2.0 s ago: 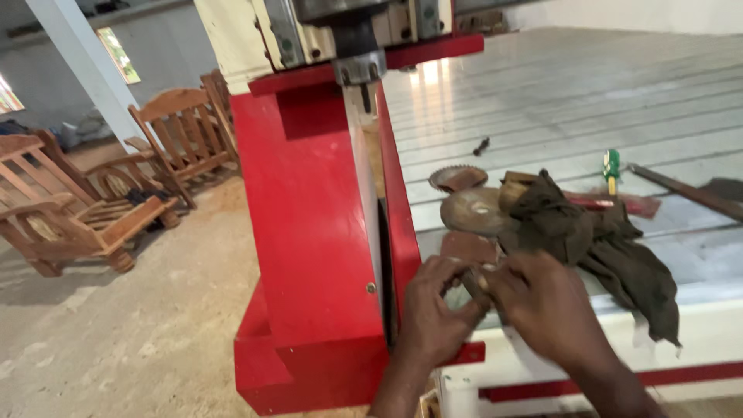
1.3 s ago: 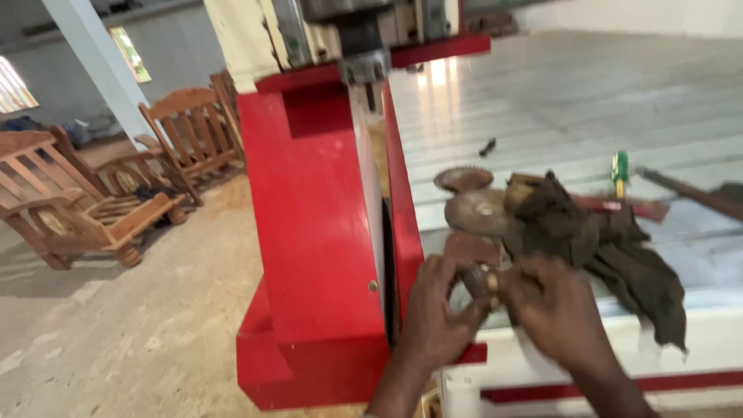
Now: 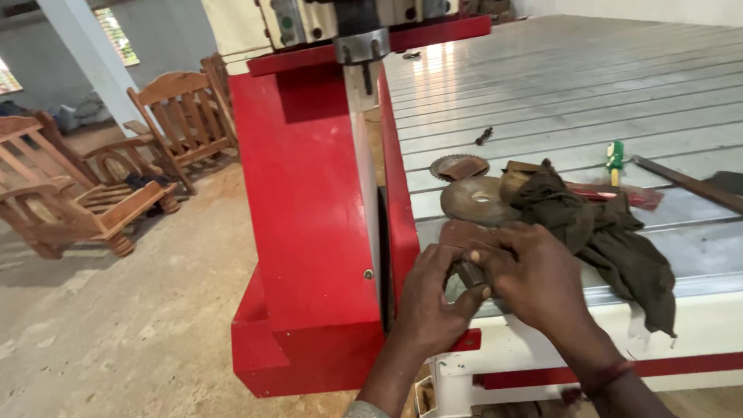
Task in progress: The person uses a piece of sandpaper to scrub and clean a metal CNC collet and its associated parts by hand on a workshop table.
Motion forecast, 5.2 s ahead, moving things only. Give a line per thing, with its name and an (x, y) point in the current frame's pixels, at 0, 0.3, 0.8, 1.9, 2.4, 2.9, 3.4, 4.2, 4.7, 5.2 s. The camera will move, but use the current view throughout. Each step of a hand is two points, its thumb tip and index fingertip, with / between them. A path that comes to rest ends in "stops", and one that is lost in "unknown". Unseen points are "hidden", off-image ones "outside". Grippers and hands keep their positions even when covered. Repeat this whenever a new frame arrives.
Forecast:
small thin piece of sandpaper: (464, 257) (467, 257) (486, 268) (464, 248) (490, 261) (490, 261) (469, 248) (491, 264) (476, 251) (491, 260)
left hand: (484, 296)/(469, 261) (484, 294)/(472, 256) (484, 294)/(478, 249) (487, 292)/(470, 259) (491, 289)/(473, 257) (491, 295)/(476, 260) (487, 293)/(469, 260) (489, 290)/(473, 257) (493, 296)/(471, 262) (490, 294)/(478, 258)
right hand: (477, 255)/(483, 246) (479, 254)/(485, 248) (479, 274)/(489, 267) (483, 248)/(492, 248) (487, 269)/(504, 273) (486, 268)/(507, 279) (486, 245)/(498, 247) (483, 274)/(497, 270) (490, 254)/(504, 256) (492, 268)/(511, 276)

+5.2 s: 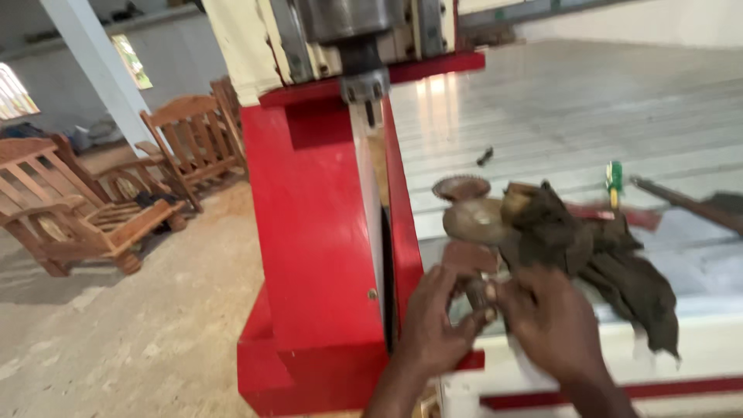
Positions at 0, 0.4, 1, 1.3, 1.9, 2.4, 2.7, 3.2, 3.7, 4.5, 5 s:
small thin piece of sandpaper: (488, 278) (459, 269) (457, 268) (462, 269) (474, 271) (493, 286) (474, 274) (480, 275) (475, 277) (471, 277) (480, 282)
right hand: (489, 285)/(508, 293) (481, 271)/(487, 266) (480, 269)/(491, 263) (479, 283)/(488, 275) (489, 274)/(501, 277) (491, 295)/(502, 301) (483, 273)/(494, 263) (490, 264)/(494, 260) (486, 278)/(483, 271) (477, 267)/(487, 281) (478, 286)/(492, 296)

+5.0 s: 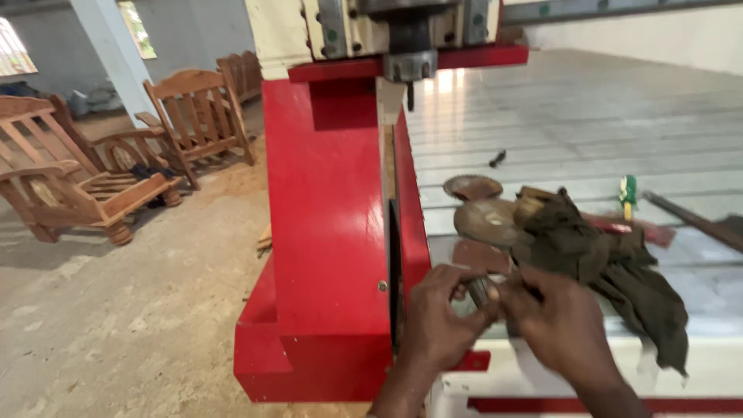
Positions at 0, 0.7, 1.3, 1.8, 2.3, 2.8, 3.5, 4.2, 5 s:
small thin piece of sandpaper: (493, 280) (477, 272) (479, 267) (496, 285) (482, 269) (496, 278) (480, 266) (488, 273) (499, 282)
left hand: (501, 296)/(482, 271) (499, 312)/(474, 276) (503, 315)/(481, 278) (499, 308)/(479, 273) (502, 317)/(480, 282) (504, 311)/(473, 280) (499, 312)/(475, 277) (500, 311)/(477, 279) (503, 316)/(475, 286)
right hand: (492, 284)/(504, 295) (488, 269)/(498, 271) (495, 265)/(504, 273) (491, 290)/(501, 293) (496, 267)/(507, 274) (493, 282)/(505, 287) (493, 265)/(504, 268) (493, 265)/(499, 253) (501, 291)/(505, 268)

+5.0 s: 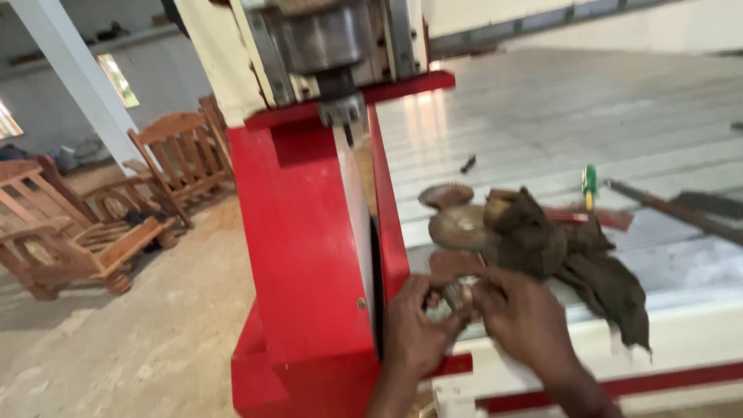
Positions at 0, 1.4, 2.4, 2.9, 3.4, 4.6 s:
right hand: (469, 291)/(473, 268) (471, 279)/(480, 282) (463, 291)/(465, 278) (460, 274)/(468, 264) (462, 272)/(472, 265) (468, 283)/(480, 290)

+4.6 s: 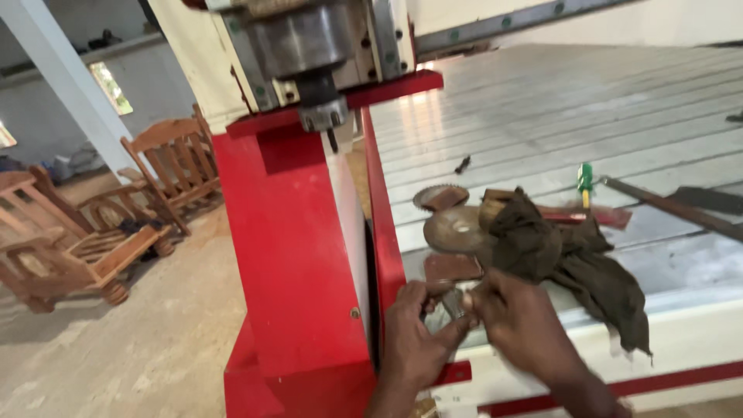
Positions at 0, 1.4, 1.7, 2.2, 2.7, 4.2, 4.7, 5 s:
small thin piece of sandpaper: (468, 287) (445, 285) (453, 286) (467, 287) (449, 281) (457, 279) (452, 288) (449, 290)
right hand: (465, 292)/(478, 299) (455, 278)/(463, 266) (451, 282)/(459, 269) (460, 299)/(472, 297) (463, 277)/(478, 280) (465, 268)/(464, 280) (459, 287)/(456, 288) (456, 286)/(468, 289)

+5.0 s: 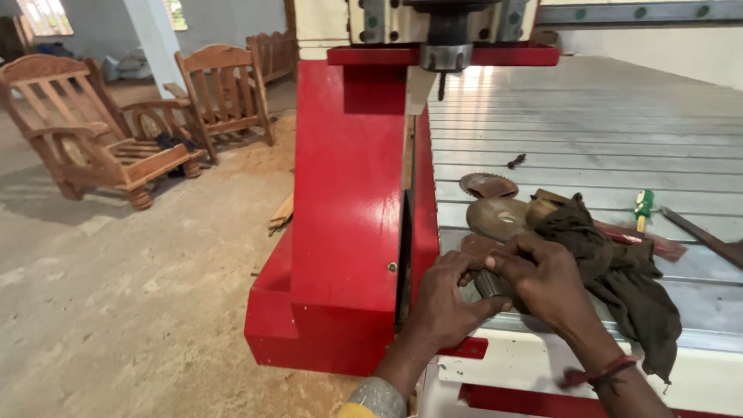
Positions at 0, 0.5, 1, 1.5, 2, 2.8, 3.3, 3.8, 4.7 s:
small thin piece of sandpaper: (484, 265) (483, 266) (488, 267) (470, 257) (497, 271) (478, 253) (502, 267) (486, 256) (476, 257)
left hand: (507, 308)/(489, 269) (502, 298)/(488, 261) (495, 299)/(482, 265) (491, 296)/(477, 262) (498, 295)/(481, 267) (501, 302)/(477, 269) stops
right hand: (494, 261)/(503, 268) (492, 268)/(495, 277) (484, 271)/(498, 283) (479, 251)/(495, 249) (487, 283)/(506, 292) (490, 251)/(493, 253) (497, 273)/(499, 267) (497, 261)/(499, 252) (492, 258)/(504, 270)

